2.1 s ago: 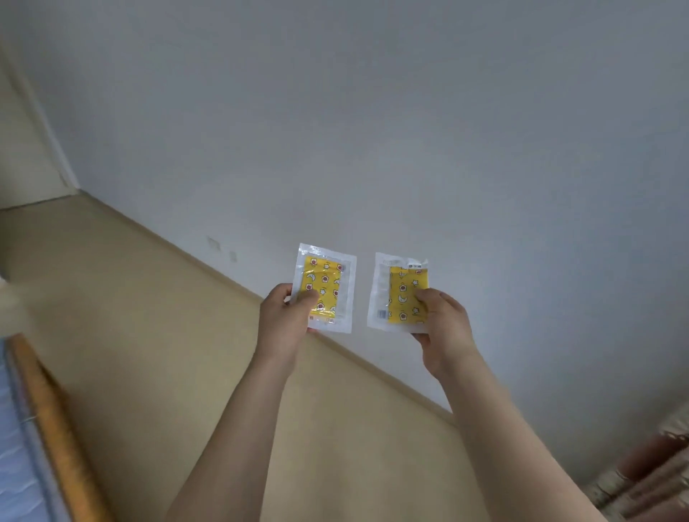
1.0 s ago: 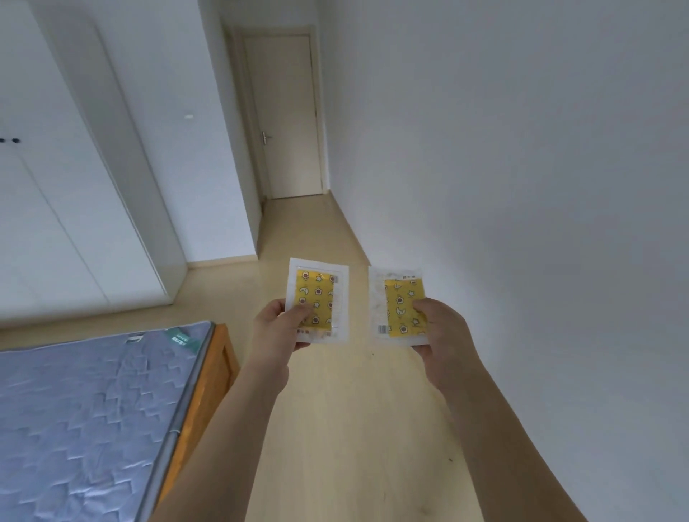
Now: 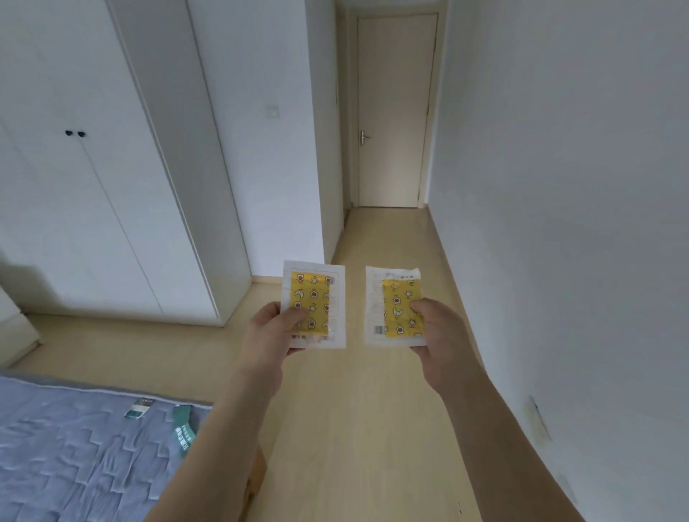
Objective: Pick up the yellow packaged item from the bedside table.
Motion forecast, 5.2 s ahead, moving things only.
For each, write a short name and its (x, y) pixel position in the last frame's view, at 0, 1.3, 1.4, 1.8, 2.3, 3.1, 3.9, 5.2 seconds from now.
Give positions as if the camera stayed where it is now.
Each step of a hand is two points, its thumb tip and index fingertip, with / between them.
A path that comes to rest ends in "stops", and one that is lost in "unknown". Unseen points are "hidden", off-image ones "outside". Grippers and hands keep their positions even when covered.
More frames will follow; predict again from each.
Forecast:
yellow packet in clear wrapper: (311, 303) (177, 185) (157, 179) (75, 183) outside outside outside outside
yellow packet in clear wrapper: (401, 308) (212, 179) (192, 173) (113, 177) (19, 175) outside outside outside
left hand: (305, 311)/(307, 305) (176, 184)/(173, 186) (157, 180)/(155, 181) (75, 188)/(71, 189) outside outside outside outside
right hand: (412, 305)/(402, 302) (215, 173)/(211, 173) (196, 169)/(192, 168) (118, 178)/(112, 178) (25, 177)/(18, 177) outside outside outside

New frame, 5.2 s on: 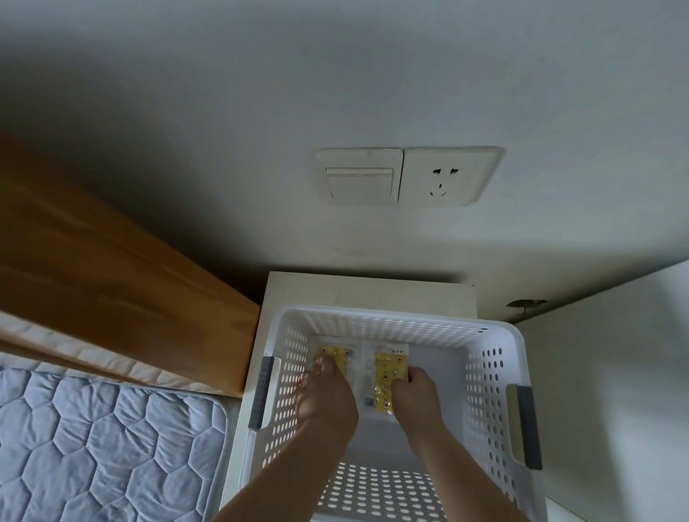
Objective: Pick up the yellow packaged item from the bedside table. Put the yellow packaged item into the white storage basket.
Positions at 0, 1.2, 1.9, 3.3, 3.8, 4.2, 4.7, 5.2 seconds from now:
yellow packet in clear wrapper: (334, 368) outside hidden hidden hidden hidden hidden hidden
yellow packet in clear wrapper: (390, 381) outside hidden hidden hidden hidden hidden hidden

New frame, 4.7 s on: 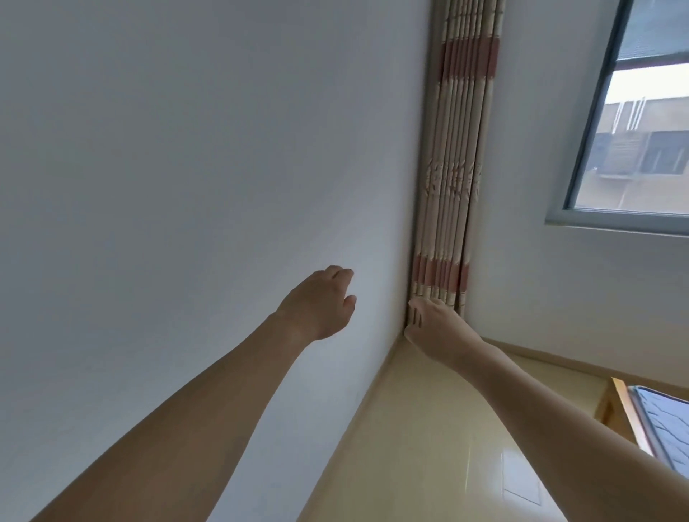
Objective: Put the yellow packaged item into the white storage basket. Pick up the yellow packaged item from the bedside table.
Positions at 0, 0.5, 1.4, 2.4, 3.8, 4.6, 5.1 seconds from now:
left hand: (351, 291)/(349, 268) (440, 242)/(440, 234) (522, 203)/(525, 196) (678, 196)/(687, 192) outside outside outside
right hand: (413, 326)/(410, 301) (475, 263)/(478, 252) (543, 211)/(551, 207) outside outside outside outside

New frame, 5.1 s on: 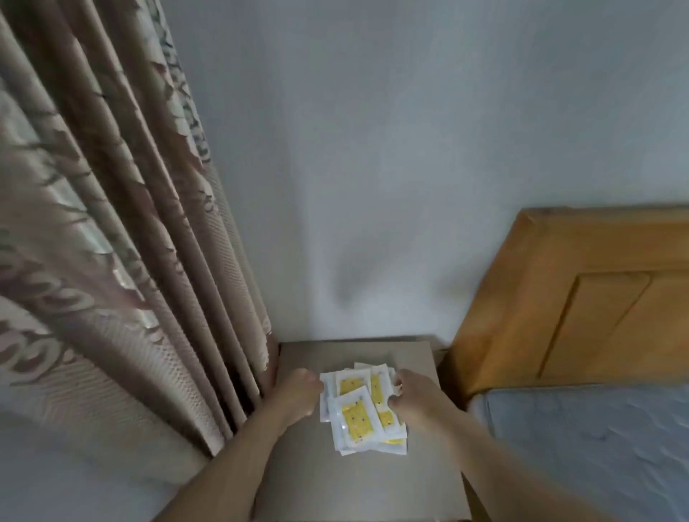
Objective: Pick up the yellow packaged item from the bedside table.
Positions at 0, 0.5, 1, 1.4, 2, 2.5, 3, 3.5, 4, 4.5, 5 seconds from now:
yellow packet in clear wrapper: (352, 385) (352, 385) (353, 384) (358, 380) (357, 391) (401, 331) outside hidden hidden hidden hidden
yellow packet in clear wrapper: (357, 420) (357, 420) (360, 412) (364, 407) (391, 391) (460, 337) outside hidden hidden hidden hidden
left hand: (319, 385)/(323, 386) (328, 383)/(333, 388) (343, 384)/(338, 387) (356, 375)/(346, 379) (360, 382)/(346, 377) (395, 319)/(396, 321) outside unknown
right hand: (393, 398)/(392, 383) (373, 404)/(373, 404) (381, 400)/(377, 401) (383, 396)/(379, 396) (403, 385)/(402, 383) (469, 335)/(473, 333) outside unknown

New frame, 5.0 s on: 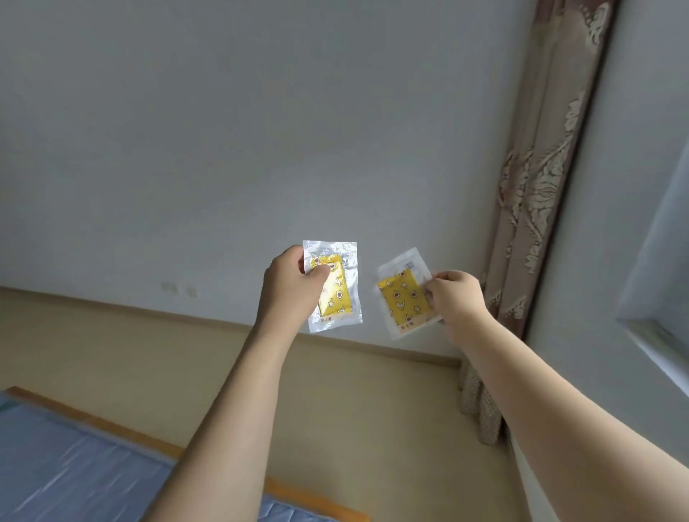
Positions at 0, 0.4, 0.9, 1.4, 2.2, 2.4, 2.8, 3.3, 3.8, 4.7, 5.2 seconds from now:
yellow packet in clear wrapper: (332, 285) (374, 265) (346, 227) (288, 218) (180, 215) (146, 211) (102, 210) (18, 207) outside outside outside
yellow packet in clear wrapper: (405, 298) (416, 269) (372, 229) (313, 211) (195, 209) (162, 206) (119, 203) (37, 202) outside outside outside
left hand: (322, 269)/(312, 273) (368, 254)/(366, 256) (340, 220)/(341, 219) (282, 213)/(282, 212) (171, 211)/(171, 210) (137, 207)/(136, 206) (93, 206)/(92, 205) (7, 204)/(8, 202) outside outside outside
right hand: (433, 293)/(421, 290) (433, 268)/(428, 262) (384, 228)/(382, 225) (321, 210)/(319, 206) (203, 208)/(199, 204) (169, 204)/(165, 200) (127, 201)/(123, 198) (45, 201)/(42, 197) outside outside outside

